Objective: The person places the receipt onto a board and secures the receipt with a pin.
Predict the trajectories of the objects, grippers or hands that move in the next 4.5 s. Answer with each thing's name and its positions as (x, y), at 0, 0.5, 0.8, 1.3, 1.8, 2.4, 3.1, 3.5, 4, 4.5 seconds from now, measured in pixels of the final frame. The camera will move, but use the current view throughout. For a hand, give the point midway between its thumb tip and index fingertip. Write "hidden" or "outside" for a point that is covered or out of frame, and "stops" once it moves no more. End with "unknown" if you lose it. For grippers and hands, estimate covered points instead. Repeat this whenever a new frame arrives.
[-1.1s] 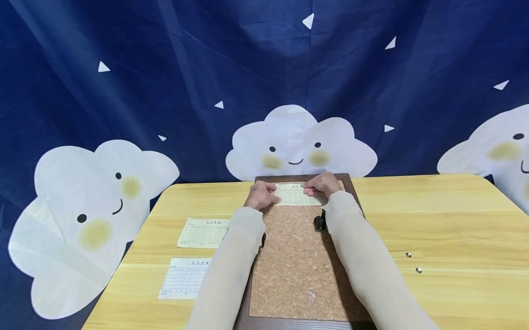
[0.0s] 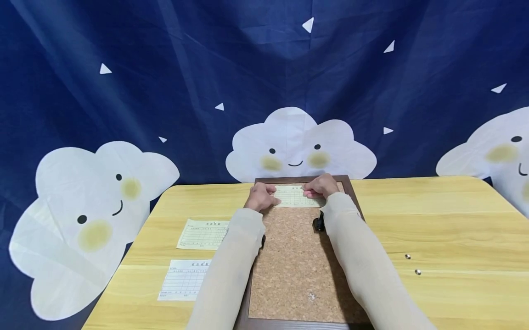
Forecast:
left hand: (277, 196) (277, 196) (277, 194) (279, 188) (280, 185) (278, 183) (267, 181) (264, 182) (261, 186) (257, 192)
right hand: (304, 190) (304, 189) (303, 187) (304, 181) (308, 178) (311, 177) (316, 181) (319, 185) (328, 192) (337, 195)

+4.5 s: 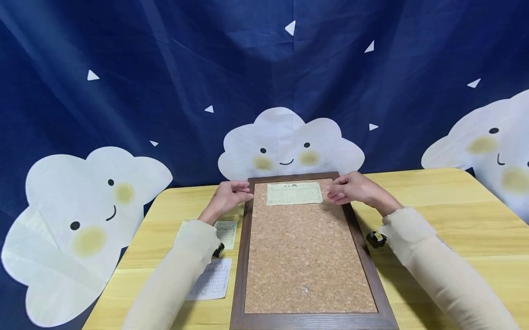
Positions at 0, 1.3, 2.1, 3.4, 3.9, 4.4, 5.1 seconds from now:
pale yellow receipt: (225, 234) (225, 234) (225, 234) (225, 234) (225, 234) (225, 234) (208, 236)
left hand: (249, 191) (229, 203) (219, 211) (195, 223) (183, 227) (176, 230) (178, 234)
right hand: (327, 191) (348, 211) (353, 217) stops

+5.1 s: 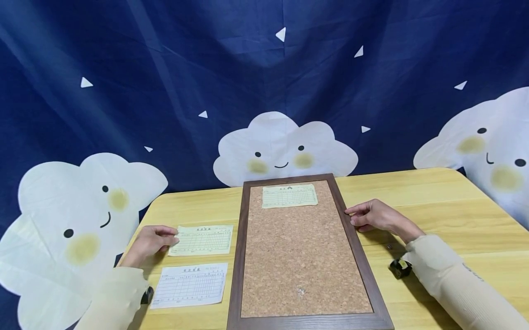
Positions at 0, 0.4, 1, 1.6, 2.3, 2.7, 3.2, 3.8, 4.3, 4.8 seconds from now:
pale yellow receipt: (201, 240) (201, 240) (201, 236) (199, 231) (204, 227) (209, 225) (214, 222) (220, 220) (223, 218) (225, 217)
left hand: (174, 239) (175, 238) (174, 232) (172, 227) (176, 223) (180, 221) (184, 219) (189, 217) (192, 216) (195, 215)
right hand: (348, 219) (348, 219) (348, 219) (349, 219) (348, 219) (348, 219) (347, 217) (335, 211) (323, 210) (311, 209)

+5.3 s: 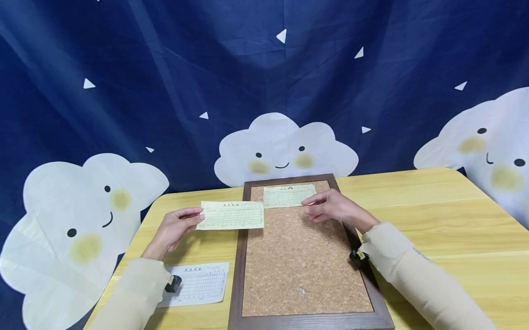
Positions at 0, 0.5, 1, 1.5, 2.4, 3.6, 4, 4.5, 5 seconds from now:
pale yellow receipt: (231, 215) (237, 214) (243, 214) (247, 213) (258, 211) (275, 208) (282, 208) (287, 209) (291, 212)
left hand: (200, 214) (207, 213) (212, 212) (216, 212) (226, 211) (242, 209) (249, 208) (256, 209) (259, 212)
right hand: (303, 209) (298, 208) (293, 209) (287, 209) (286, 209) (303, 207) (309, 207) (315, 207) (317, 209)

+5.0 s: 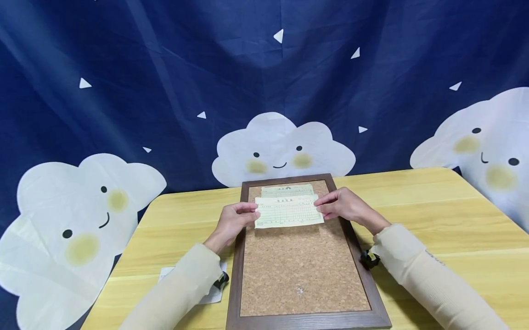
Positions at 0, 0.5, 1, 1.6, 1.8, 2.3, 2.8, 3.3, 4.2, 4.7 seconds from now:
pale yellow receipt: (288, 212) (291, 214) (292, 216) (293, 219) (293, 220) stops
left hand: (257, 211) (260, 214) (262, 216) (263, 220) (264, 221) (264, 222) stops
right hand: (315, 209) (317, 211) (317, 213) (319, 217) (319, 218) (318, 220) (318, 220) (318, 220) (319, 222) (329, 211)

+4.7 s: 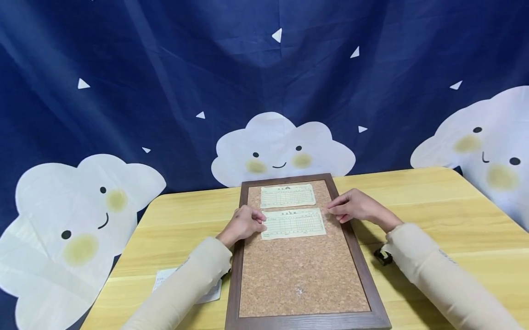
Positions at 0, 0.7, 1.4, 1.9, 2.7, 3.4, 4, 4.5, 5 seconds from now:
silver thumbtack: hidden (387, 245) (387, 245) (387, 245) (386, 245) (382, 241) (369, 224) (357, 215) (350, 208)
right hand: (329, 212) (360, 207) (374, 222) (381, 239) (388, 247) (385, 245) (370, 225) (359, 216) (350, 210)

